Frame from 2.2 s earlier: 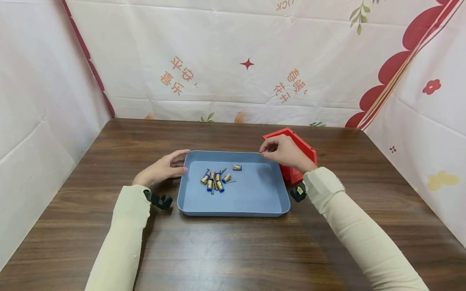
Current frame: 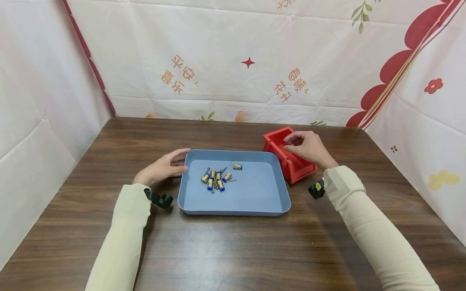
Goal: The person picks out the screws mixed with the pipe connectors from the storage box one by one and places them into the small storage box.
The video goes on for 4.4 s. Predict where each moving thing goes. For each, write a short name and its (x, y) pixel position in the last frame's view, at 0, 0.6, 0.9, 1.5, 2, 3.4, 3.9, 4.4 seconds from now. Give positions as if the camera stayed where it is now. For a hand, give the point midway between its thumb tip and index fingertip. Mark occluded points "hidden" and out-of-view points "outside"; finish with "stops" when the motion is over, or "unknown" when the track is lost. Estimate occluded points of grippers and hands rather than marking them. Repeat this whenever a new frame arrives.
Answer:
small metal screw: (232, 180) (232, 180) (232, 180) (232, 180) (232, 180) (233, 181) (235, 176) (245, 163)
right hand: (293, 145) (273, 146) (260, 152) (246, 164) (240, 177) (241, 181) (243, 176) (254, 164)

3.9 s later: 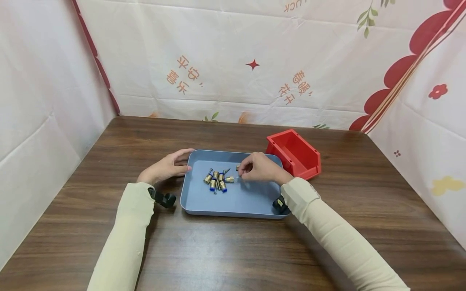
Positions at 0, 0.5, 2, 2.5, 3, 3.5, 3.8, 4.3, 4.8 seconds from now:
small metal screw: (238, 177) (248, 165) (288, 147) (290, 148) (287, 150) (287, 153) hidden hidden hidden
right hand: (246, 177) (258, 165) (301, 148) (301, 148) (298, 151) (297, 153) (297, 156) (293, 150) (273, 142)

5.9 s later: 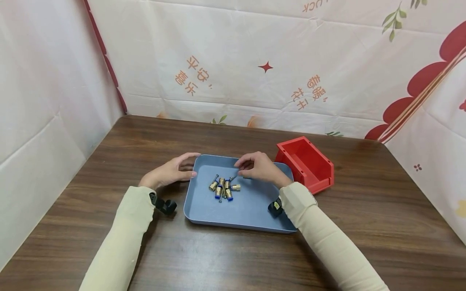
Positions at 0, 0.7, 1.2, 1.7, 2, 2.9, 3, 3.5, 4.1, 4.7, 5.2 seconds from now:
small metal screw: (233, 179) (233, 179) (234, 180) (235, 179) (235, 179) (234, 178) (234, 177) (241, 170) (260, 161) (286, 156) (303, 157)
right hand: (244, 171) (240, 176) (240, 180) (241, 181) (241, 181) (242, 178) (243, 177) (250, 171) (268, 162) (296, 156) (312, 157)

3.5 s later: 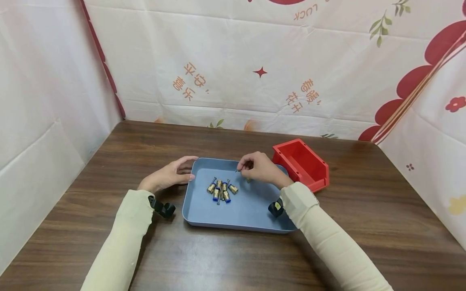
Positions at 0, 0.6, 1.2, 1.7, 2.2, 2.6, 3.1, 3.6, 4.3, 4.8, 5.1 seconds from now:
small metal screw: (238, 171) (257, 162) (282, 157) (298, 158) (301, 159) (299, 159) hidden hidden hidden hidden hidden
right hand: (247, 173) (264, 163) (291, 157) (307, 158) (309, 159) (308, 159) (307, 157) (304, 156) (281, 153) (270, 155) (259, 160)

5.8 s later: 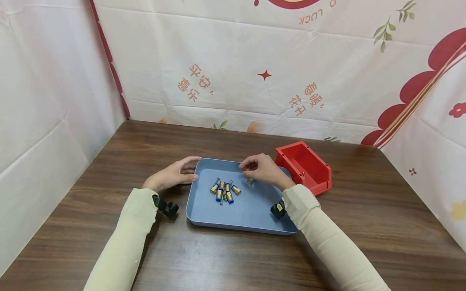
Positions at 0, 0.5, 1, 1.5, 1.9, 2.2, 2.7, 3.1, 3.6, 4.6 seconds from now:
small metal screw: (232, 184) (232, 184) (232, 184) (233, 184) (232, 183) (231, 183) (231, 184) (233, 179) (244, 171) (283, 162)
right hand: (249, 171) (240, 177) (237, 182) (238, 185) (240, 184) (240, 183) (239, 183) (241, 180) (253, 172) (293, 161)

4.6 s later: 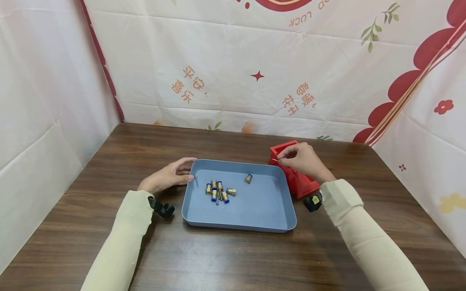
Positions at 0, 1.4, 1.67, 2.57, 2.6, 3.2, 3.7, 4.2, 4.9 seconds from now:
right hand: (286, 160) (305, 161) (304, 160) (275, 156) (274, 156) (253, 165) (238, 171) (229, 179) (227, 186)

